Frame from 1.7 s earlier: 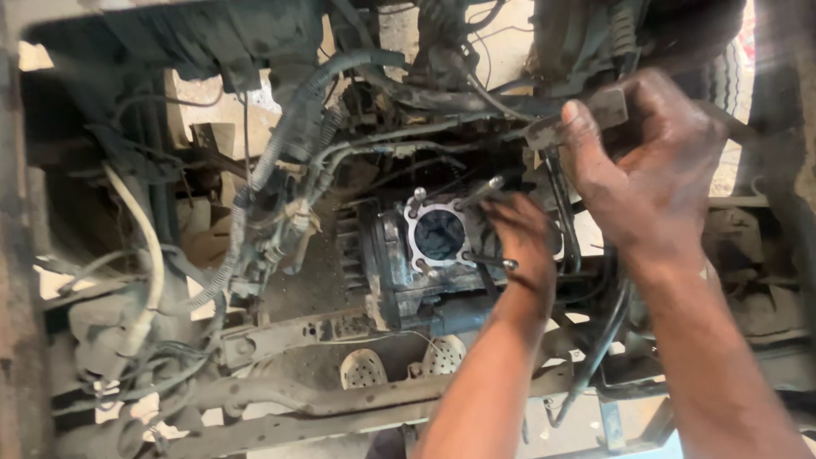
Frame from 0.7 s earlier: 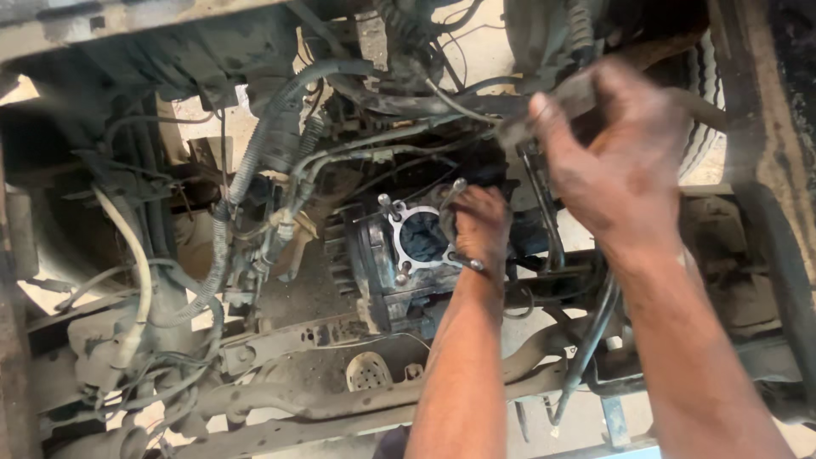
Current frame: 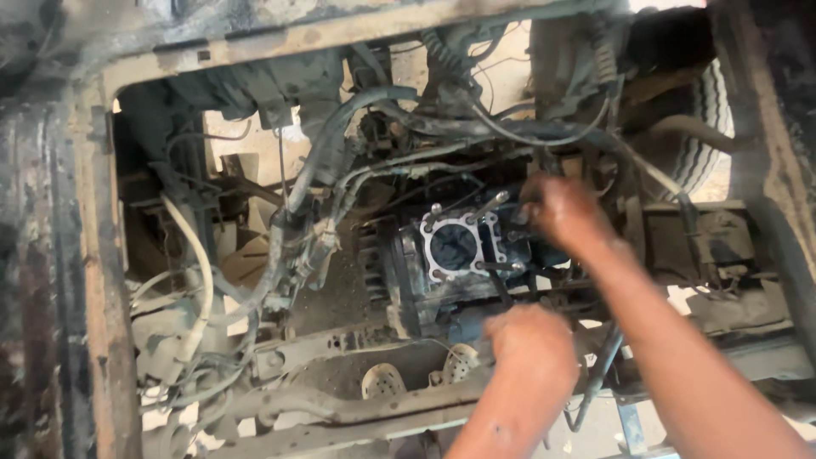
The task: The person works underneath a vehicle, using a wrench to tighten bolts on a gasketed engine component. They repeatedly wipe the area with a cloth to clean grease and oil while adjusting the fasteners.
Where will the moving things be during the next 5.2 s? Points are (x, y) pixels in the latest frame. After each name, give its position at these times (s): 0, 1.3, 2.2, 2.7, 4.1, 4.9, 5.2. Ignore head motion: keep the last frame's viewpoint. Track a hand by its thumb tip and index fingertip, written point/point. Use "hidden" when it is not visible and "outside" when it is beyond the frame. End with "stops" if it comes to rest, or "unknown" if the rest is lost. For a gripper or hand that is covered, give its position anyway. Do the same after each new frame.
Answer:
grey cloth rag: hidden (470, 259) (460, 234) (460, 239) stops
left hand: (553, 355)/(544, 340) (457, 203)/(464, 209) (445, 168)/(434, 178) (447, 168)/(434, 177) (446, 171)/(433, 172) stops
right hand: (527, 208)/(528, 191) (495, 216)/(505, 197) (499, 212)/(499, 205) stops

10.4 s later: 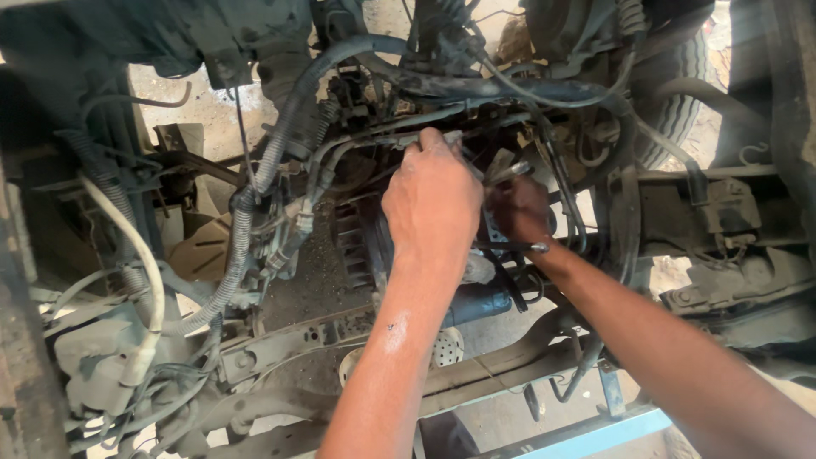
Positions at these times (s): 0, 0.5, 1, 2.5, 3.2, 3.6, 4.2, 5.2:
right hand: (491, 188)/(491, 191) (491, 189)/(490, 187) (493, 188)/(488, 189) (476, 190)/(474, 186) (481, 164)/(476, 149) (487, 183)/(496, 167) (475, 180)/(482, 165) (478, 189)/(488, 176)

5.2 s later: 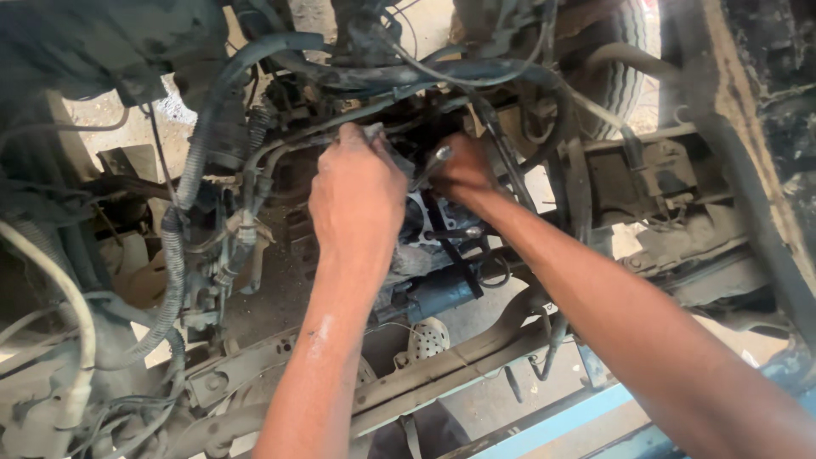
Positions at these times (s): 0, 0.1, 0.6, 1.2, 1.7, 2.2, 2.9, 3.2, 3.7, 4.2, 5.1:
grey cloth rag: (403, 219) (402, 220) (405, 219) (404, 220) (404, 219) (405, 220) (404, 222) (405, 222) (403, 220) (376, 218) (375, 282)
left hand: (379, 136)/(362, 146) (382, 138)/(363, 147) (384, 139)/(364, 148) (382, 137)/(364, 146) (380, 136)/(362, 144) (379, 137)/(360, 144) (377, 140)/(360, 147) (379, 139)/(362, 147) (377, 139)/(360, 146) (348, 127)/(363, 135) (312, 314)/(307, 299)
right hand: (430, 178)/(439, 164) (432, 180)/(441, 167) (435, 180)/(443, 162) (428, 180)/(437, 166) (433, 181)/(435, 159) (428, 187)/(428, 178) (427, 187)/(439, 176) (428, 188)/(434, 181) (427, 200)/(434, 184) (434, 190)/(434, 183) (465, 210)/(477, 210)

